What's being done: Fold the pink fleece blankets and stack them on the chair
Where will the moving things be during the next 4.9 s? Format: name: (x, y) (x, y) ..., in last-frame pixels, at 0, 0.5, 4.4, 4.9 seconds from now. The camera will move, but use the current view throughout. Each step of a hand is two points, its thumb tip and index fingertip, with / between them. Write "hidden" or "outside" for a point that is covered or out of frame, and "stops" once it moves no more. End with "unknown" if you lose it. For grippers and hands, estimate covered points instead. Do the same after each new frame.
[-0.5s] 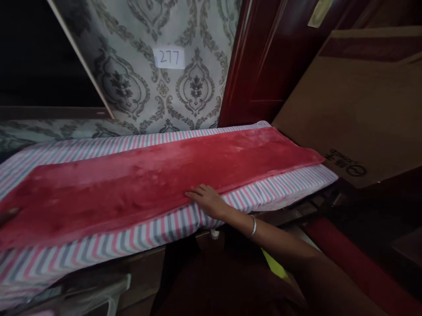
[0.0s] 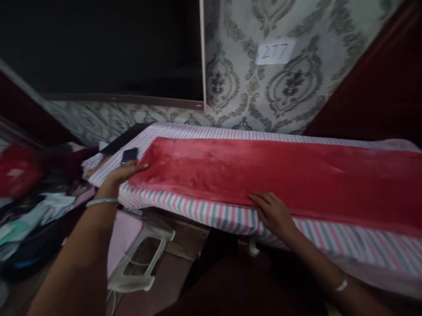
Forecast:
right hand: (258, 205)/(247, 196) (257, 205)/(246, 197) (308, 176)/(310, 166) (308, 175)/(310, 166)

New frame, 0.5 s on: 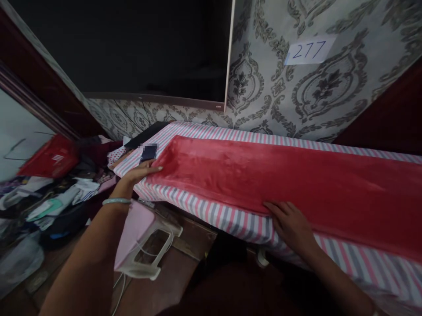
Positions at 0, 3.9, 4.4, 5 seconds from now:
pink fleece blanket: (303, 183) hidden hidden (273, 166)
right hand: (274, 214)/(262, 203) (338, 189)/(342, 178) (338, 189)/(342, 179) (343, 186)/(346, 176)

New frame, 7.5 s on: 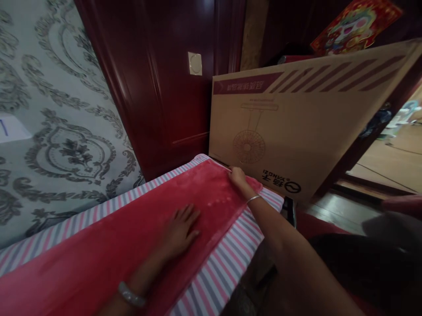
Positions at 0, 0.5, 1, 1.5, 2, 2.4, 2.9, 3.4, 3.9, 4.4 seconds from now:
pink fleece blanket: (119, 255) (137, 235) (141, 231) (145, 231) (145, 231) (148, 225) (138, 234) (95, 272) outside outside
left hand: (197, 231)/(199, 213) (198, 235)/(203, 217) (197, 235)/(202, 217) (197, 235)/(202, 217) (198, 231)/(202, 215) (197, 230)/(201, 214) (198, 232)/(202, 216) (198, 233)/(200, 213) (149, 214)/(156, 214) (156, 215)/(152, 206)
right hand: (229, 172)/(227, 169) (221, 165)/(220, 165) (211, 165)/(210, 162) (206, 174)/(207, 168) (219, 179)/(220, 173) (245, 177)/(245, 176) (246, 182)/(250, 184) (244, 185)/(248, 185) (192, 204)/(188, 195) (185, 264)/(175, 254)

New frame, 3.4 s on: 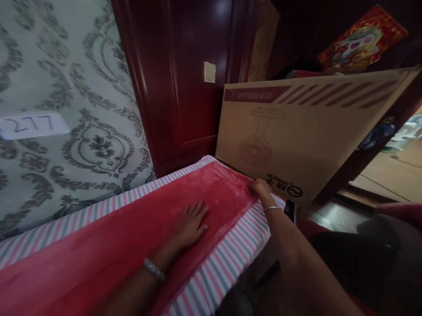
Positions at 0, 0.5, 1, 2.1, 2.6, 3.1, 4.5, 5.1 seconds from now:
pink fleece blanket: (119, 250) (42, 311) (57, 311) outside outside stops
left hand: (206, 225)/(209, 208) (164, 205)/(170, 206) (170, 207)/(166, 199) (135, 228)/(136, 212) (166, 228)/(159, 206) unknown
right hand: (249, 186)/(252, 186) (203, 198)/(200, 190) (197, 250)/(188, 240) (169, 295)/(159, 287) (184, 230)/(181, 214) unknown

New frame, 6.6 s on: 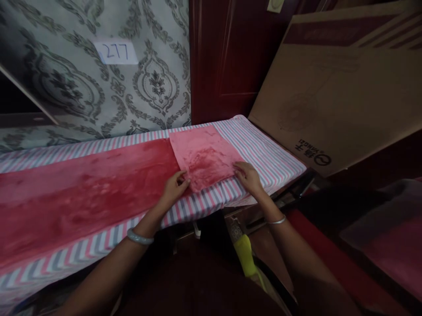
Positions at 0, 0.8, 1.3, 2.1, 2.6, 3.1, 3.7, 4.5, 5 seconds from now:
pink fleece blanket: (129, 183) (129, 181) (130, 179) (132, 179) (133, 178) (132, 183) (132, 183) (164, 178) (161, 181)
left hand: (189, 180)/(188, 173) (195, 178)/(199, 171) (192, 167)/(194, 154) (192, 179)/(195, 178) (194, 184)/(197, 182) (195, 193)/(201, 181) (170, 192)/(177, 183) outside outside
right hand: (236, 171)/(230, 166) (229, 172)/(224, 166) (228, 170)/(223, 163) (238, 167)/(234, 166) (241, 171)/(235, 168) (214, 178)/(211, 167) (194, 181)/(189, 170) (201, 187)/(195, 172) (200, 187)/(195, 172)

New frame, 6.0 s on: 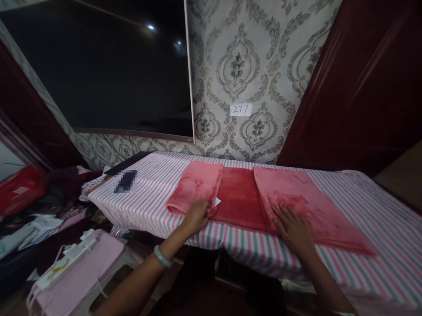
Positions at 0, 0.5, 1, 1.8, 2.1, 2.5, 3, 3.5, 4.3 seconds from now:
pink fleece blanket: (247, 197) (244, 191) (242, 186) (250, 193) stops
left hand: (213, 210)/(209, 214) (206, 209)/(209, 204) (208, 204)/(215, 198) (227, 217)/(236, 213) (233, 219)/(240, 214) (213, 195)/(213, 184) (204, 190)/(205, 183) (206, 184)/(204, 175) (206, 180)/(206, 175)
right hand: (276, 220)/(271, 209) (232, 189)/(233, 180) unknown

